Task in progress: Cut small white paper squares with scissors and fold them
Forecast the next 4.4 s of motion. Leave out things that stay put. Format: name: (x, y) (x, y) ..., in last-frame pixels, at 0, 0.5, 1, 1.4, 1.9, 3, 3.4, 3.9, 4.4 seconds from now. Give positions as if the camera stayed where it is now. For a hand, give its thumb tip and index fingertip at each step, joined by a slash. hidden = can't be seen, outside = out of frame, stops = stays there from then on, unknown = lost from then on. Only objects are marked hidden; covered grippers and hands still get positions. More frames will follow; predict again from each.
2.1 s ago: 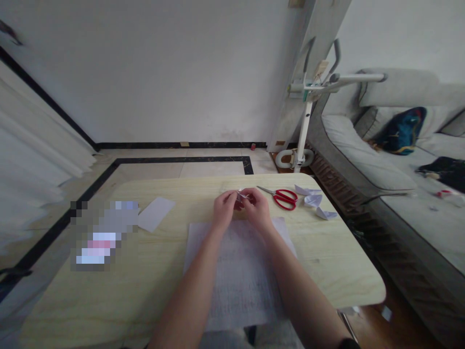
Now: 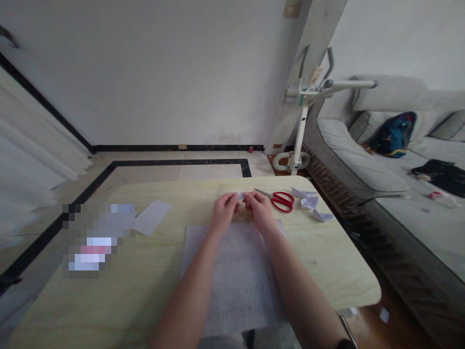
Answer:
left hand: (239, 195)/(242, 200) (242, 196)/(244, 204) (243, 197)/(244, 206) (242, 197)/(242, 209) (241, 199)/(242, 209) (237, 199)/(234, 212) stops

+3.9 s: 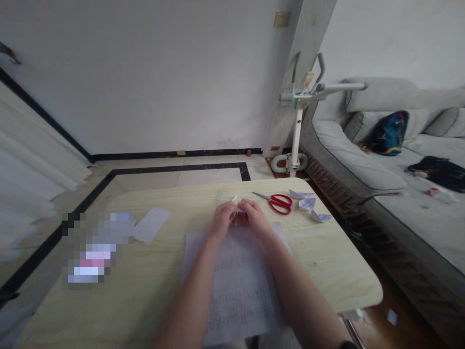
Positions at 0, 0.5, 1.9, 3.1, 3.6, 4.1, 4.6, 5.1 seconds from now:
left hand: (236, 206)/(231, 216) (233, 205)/(228, 215) (232, 198)/(234, 204) (239, 201)/(239, 198) (236, 200)/(237, 197) (236, 204)/(239, 196) (236, 205)/(237, 197) (236, 204)/(237, 202)
right hand: (238, 204)/(240, 212) (238, 202)/(242, 214) (238, 199)/(238, 204) (242, 197)/(241, 200) stops

